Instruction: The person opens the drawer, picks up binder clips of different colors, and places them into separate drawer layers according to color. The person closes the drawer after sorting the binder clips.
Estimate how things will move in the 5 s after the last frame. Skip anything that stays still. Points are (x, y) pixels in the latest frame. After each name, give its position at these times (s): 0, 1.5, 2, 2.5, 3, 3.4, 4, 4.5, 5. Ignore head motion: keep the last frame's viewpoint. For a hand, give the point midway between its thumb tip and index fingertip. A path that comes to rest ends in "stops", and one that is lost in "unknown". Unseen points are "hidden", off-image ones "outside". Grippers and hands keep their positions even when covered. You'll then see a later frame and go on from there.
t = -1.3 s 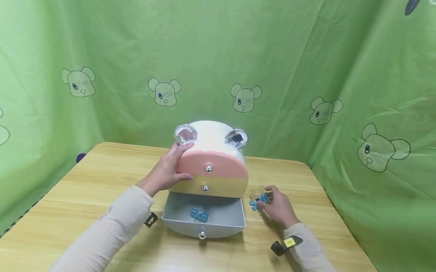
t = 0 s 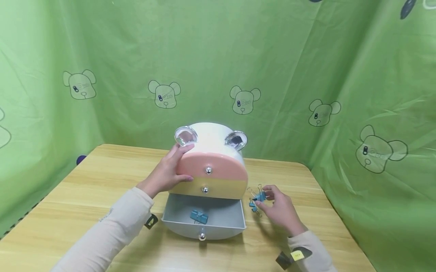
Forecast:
bunch of large blue binder clips: (259, 197) (245, 215) (246, 214) (247, 214) (247, 215) (250, 211) (253, 209) stops
right hand: (269, 194) (263, 201) (252, 210) (252, 213) (257, 211) (261, 207) (265, 204) stops

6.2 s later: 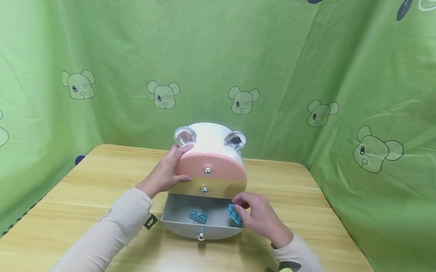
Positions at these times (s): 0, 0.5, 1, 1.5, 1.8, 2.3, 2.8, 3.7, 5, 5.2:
bunch of large blue binder clips: (234, 214) (226, 215) (212, 221) stops
small blue binder clip: hidden hidden hidden hidden hidden (250, 203) (250, 203) (250, 200) (257, 208) (258, 210)
right hand: (245, 204) (236, 204) (235, 205) (248, 200) (257, 196) (262, 197) (261, 204) (256, 199) (261, 210) (261, 211)

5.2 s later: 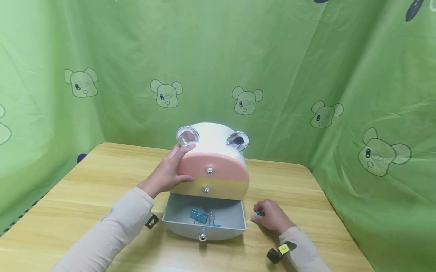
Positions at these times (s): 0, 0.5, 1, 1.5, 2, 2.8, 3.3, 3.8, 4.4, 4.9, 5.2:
small blue binder clip: (260, 212) (261, 213) hidden hidden hidden (257, 205) (255, 204) (252, 202) (248, 202) (245, 202) (243, 203)
right hand: (263, 213) (266, 214) (269, 214) (267, 213) (266, 211) (264, 204) (263, 203) (260, 202) (257, 201) (253, 203) (251, 203)

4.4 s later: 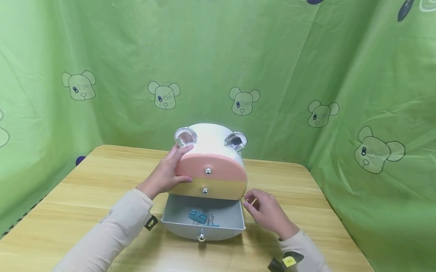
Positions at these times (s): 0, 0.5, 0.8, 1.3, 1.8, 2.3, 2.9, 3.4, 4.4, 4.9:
small blue binder clip: (245, 201) (242, 201) (240, 203) (211, 218) stops
right hand: (255, 201) (251, 202) (249, 202) (247, 202) (250, 203) (258, 203) (264, 211) (265, 216) stops

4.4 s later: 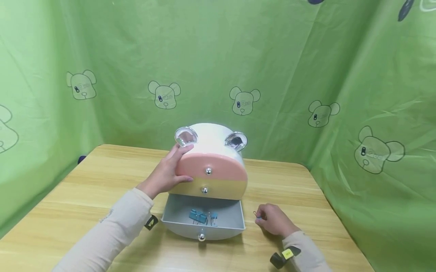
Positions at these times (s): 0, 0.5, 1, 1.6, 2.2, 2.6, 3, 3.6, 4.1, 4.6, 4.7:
pale blue-gray drawer with silver knob: (204, 219) (204, 219) (204, 219) (204, 219) (204, 219) (204, 219) (204, 219) (204, 219) (204, 217) (204, 210) (204, 209)
small blue binder clip: (258, 218) (258, 215) (257, 210) (251, 205) (246, 205) (236, 208) (219, 224) (219, 224) (219, 224) hidden hidden
left hand: (204, 162) (204, 162) (204, 162) (203, 162) (203, 162) (203, 162) (191, 161) (178, 192) (181, 193) (184, 188) (184, 188)
right hand: (267, 218) (267, 216) (263, 209) (258, 206) (253, 205) (245, 208) (252, 199) (254, 199) (252, 204) (249, 198) (249, 197)

